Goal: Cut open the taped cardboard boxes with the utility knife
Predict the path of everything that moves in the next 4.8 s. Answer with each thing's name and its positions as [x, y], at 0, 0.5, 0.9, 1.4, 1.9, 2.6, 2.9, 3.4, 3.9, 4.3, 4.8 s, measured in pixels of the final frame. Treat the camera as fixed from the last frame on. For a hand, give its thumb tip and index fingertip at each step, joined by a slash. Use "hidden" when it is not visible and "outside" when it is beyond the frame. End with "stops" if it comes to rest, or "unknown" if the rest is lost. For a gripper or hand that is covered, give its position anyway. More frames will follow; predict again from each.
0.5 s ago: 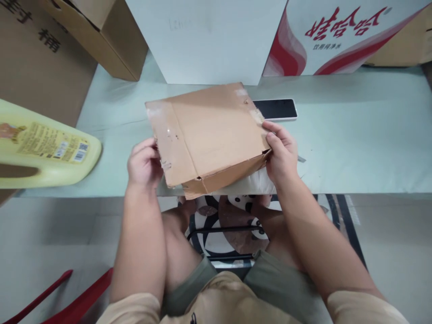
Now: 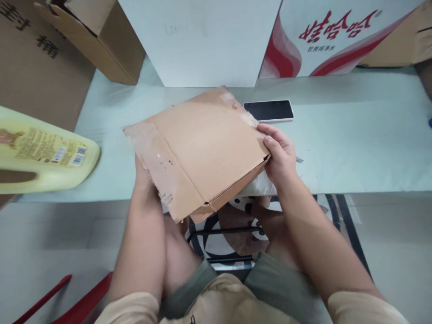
brown cardboard box: [201, 151] [182, 125] [184, 126] outside [390, 43] stops
brown cardboard box with black scribble: [101, 40] [101, 40] [101, 40] [101, 40] [101, 40] [101, 40] [101, 40] [114, 66] [174, 164] [168, 165] [205, 166]
right hand: [262, 135]/[256, 127] [270, 128]/[267, 127] [244, 150]/[244, 154] outside [406, 59]/[404, 64] [221, 111]/[218, 108] [110, 90]/[93, 81] [105, 97]/[99, 91] [209, 220]/[194, 216] [229, 190]/[212, 172] [230, 209]/[255, 189]

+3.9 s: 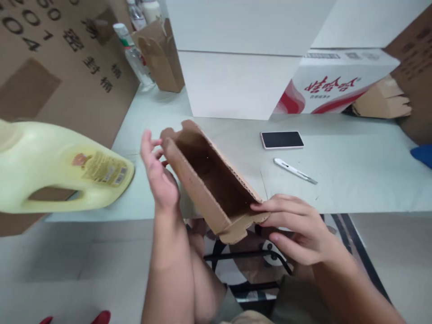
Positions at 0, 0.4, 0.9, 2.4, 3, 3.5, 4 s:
brown cardboard box with black scribble: [211, 182] [206, 182] [237, 184] [236, 190] [210, 186] [230, 135] [247, 157]
left hand: [150, 154]/[156, 138] [157, 156]/[164, 161] [218, 154]/[210, 144] [227, 164]/[234, 157] [196, 163]/[196, 168] [210, 153]/[220, 164] [224, 159]/[217, 155]
right hand: [272, 232]/[261, 228] [271, 206]/[262, 190] [278, 224]/[316, 204] [276, 235]/[267, 207] [284, 194]/[264, 185] [284, 220]/[272, 181] [281, 203]/[277, 181]

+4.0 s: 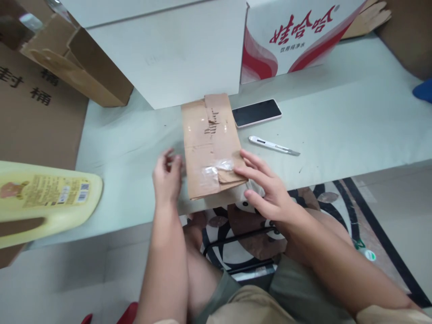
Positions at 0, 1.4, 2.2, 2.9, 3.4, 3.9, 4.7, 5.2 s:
brown cardboard box with black scribble: [213, 146] [210, 146] [209, 143] [216, 142] [218, 141] [227, 144] stops
white utility knife: [273, 146] [325, 152] [273, 187] [277, 188] [284, 187] [299, 178] [292, 191] [295, 186]
left hand: [181, 155]/[179, 151] [200, 174]/[218, 166] [205, 173]/[223, 171] [209, 171]/[224, 171] [209, 173]/[224, 171] [213, 174]/[231, 175] [214, 174]/[231, 175] [228, 194]/[227, 173]
right hand: [243, 194]/[231, 171] [284, 148]/[298, 154] [246, 175]/[237, 172] [249, 175]/[237, 174] [249, 176]/[238, 171] [265, 168]/[254, 172] [251, 180]/[241, 176] [261, 179]/[252, 174]

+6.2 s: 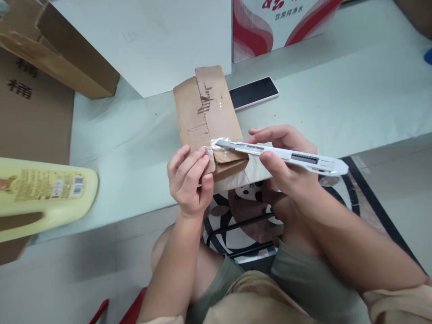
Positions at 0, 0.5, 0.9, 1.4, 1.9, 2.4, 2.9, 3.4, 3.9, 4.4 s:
brown cardboard box with black scribble: [209, 121] [213, 123] [208, 120] [215, 119] [215, 118] [216, 117] [216, 118] [213, 119] [197, 121] hidden
white utility knife: [283, 157] [278, 154] [275, 150] [281, 136] [279, 128] [275, 133] [278, 134] [307, 122] [275, 141] [251, 146]
left hand: [209, 176]/[211, 159] [216, 175]/[215, 161] [205, 171]/[205, 155] [211, 171]/[215, 155] [214, 172]/[218, 155] [213, 173]/[218, 158] [212, 170]/[217, 155] [194, 172]/[181, 150] [167, 156]/[168, 154] unknown
right hand: [255, 154]/[251, 140] [245, 159]/[250, 148] [251, 152]/[246, 148] [260, 141]/[259, 136] [261, 134]/[256, 132] [258, 139]/[252, 137] [260, 139]/[255, 139] [296, 119]/[286, 118] [259, 136]/[254, 137] [251, 154]/[242, 151]

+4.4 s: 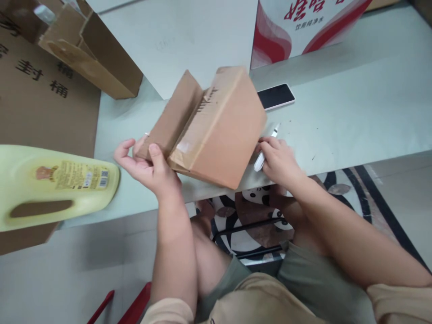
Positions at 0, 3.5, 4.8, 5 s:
brown cardboard box with black scribble: hidden [215, 157] [359, 11] outside
white utility knife: [266, 149] [276, 152] stops
right hand: [265, 157]/[256, 153] [275, 152]/[266, 150] unknown

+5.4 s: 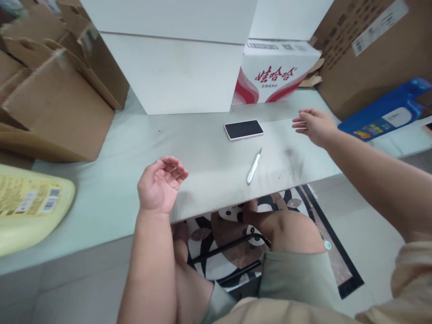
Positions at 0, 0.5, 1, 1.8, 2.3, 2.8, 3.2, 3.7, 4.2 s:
brown cardboard box with clear tape: [54, 108] [54, 108] [88, 114] [218, 159] [216, 192] [188, 134] [211, 155] [202, 157] [203, 156]
white utility knife: [254, 167] [254, 167] [254, 167] [254, 167] [254, 167] [254, 167] [254, 167] [254, 167] [254, 153]
left hand: [163, 158]/[172, 162] [112, 171]/[127, 173] [57, 194]/[82, 193] [161, 154]/[151, 138] [182, 157]/[189, 153] unknown
right hand: [296, 116]/[298, 114] [103, 145]/[83, 143] [90, 130]/[87, 136] [245, 165]/[251, 140] [277, 177]/[246, 166] [245, 191]/[225, 167] [254, 179]/[240, 165] [250, 160]/[245, 155] [251, 166]/[251, 163]

